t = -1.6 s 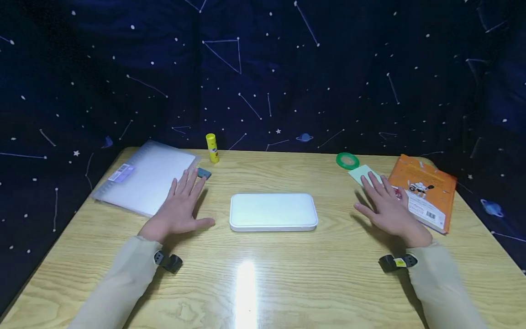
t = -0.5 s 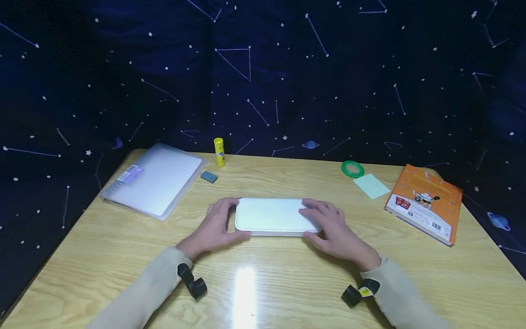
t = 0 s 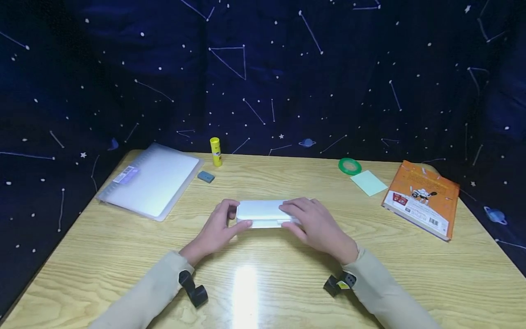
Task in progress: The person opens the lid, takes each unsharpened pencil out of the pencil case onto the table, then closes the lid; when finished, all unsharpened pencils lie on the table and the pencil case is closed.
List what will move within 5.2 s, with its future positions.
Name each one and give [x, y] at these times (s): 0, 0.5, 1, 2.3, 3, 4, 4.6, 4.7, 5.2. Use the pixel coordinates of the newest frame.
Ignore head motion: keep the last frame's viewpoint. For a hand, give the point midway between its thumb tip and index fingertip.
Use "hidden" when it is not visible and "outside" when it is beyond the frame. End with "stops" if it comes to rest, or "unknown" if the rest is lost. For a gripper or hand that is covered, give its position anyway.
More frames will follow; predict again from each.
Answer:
red pencil: hidden hidden hidden [279, 212] [279, 212] [278, 213] [344, 207] [356, 210] [373, 221]
right hand: [286, 216] [284, 212] [283, 213] [291, 163] [297, 191] [290, 214] [347, 210] [360, 213] [376, 220]

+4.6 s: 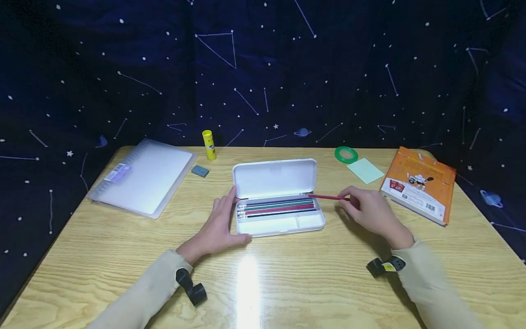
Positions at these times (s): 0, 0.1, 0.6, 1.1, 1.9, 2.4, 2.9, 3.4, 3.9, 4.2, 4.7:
red pencil: [341, 198] [352, 201] [370, 210] stops
green pencil: [275, 206] [275, 206] [275, 206] [275, 206] [274, 207] [276, 206] [347, 205] [371, 216] stops
right hand: [343, 201] [357, 203] [373, 209] [324, 204] [283, 207] [291, 203] [358, 207] [380, 215] [377, 210] [349, 205] [300, 207]

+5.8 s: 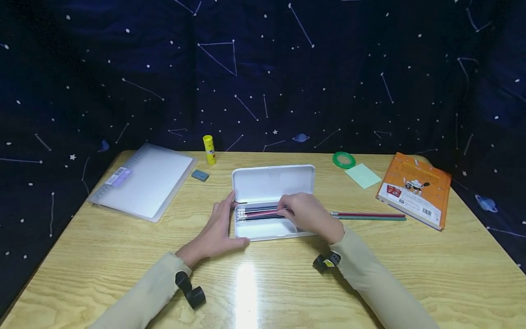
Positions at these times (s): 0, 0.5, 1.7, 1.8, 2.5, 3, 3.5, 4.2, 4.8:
red pencil: [275, 211] [328, 213] [368, 218] stops
dark blue pencil: [274, 208] [274, 208] [274, 208] [274, 208] [274, 208] [274, 210] [278, 209] [361, 220] [368, 221]
right hand: [284, 212] [335, 215] [366, 214] [356, 214] [297, 208] [293, 210] [304, 209] [377, 223] [391, 222]

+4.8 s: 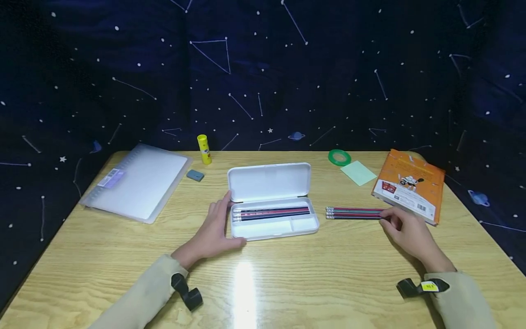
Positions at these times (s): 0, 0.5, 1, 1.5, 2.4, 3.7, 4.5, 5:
red pencil: [271, 213] [271, 213] [271, 213] [271, 213] [270, 209] [364, 226] [365, 219] [365, 219]
right hand: [386, 219] [371, 211] [303, 199] [284, 209] [283, 209] [375, 227] [342, 204] [301, 206]

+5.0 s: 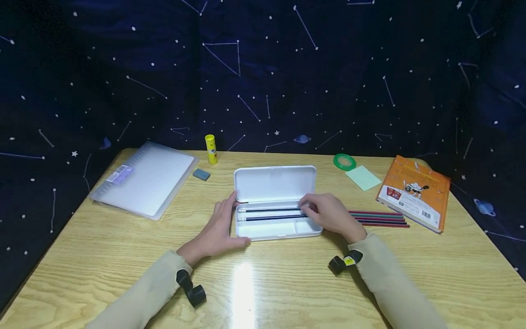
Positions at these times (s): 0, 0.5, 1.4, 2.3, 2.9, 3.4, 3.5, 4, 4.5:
dark green pencil: [275, 210] [275, 211] [337, 215] [369, 228] stops
right hand: [306, 208] [291, 211] [354, 218] [389, 225] [374, 214] [320, 209] [314, 209] [305, 210] [292, 213]

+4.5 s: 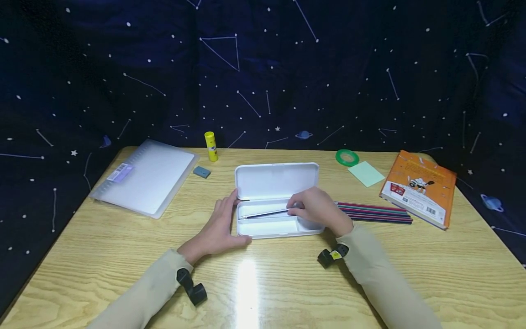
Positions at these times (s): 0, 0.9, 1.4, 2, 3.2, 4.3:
white pencil case: [279, 202] [280, 202] [280, 202] [279, 202] [279, 203] [281, 218]
dark blue pencil: [277, 212] [289, 202] [341, 206] [369, 224] [375, 225] [375, 225]
right hand: [294, 211] [305, 203] [351, 209] [383, 225] [337, 183] [323, 217]

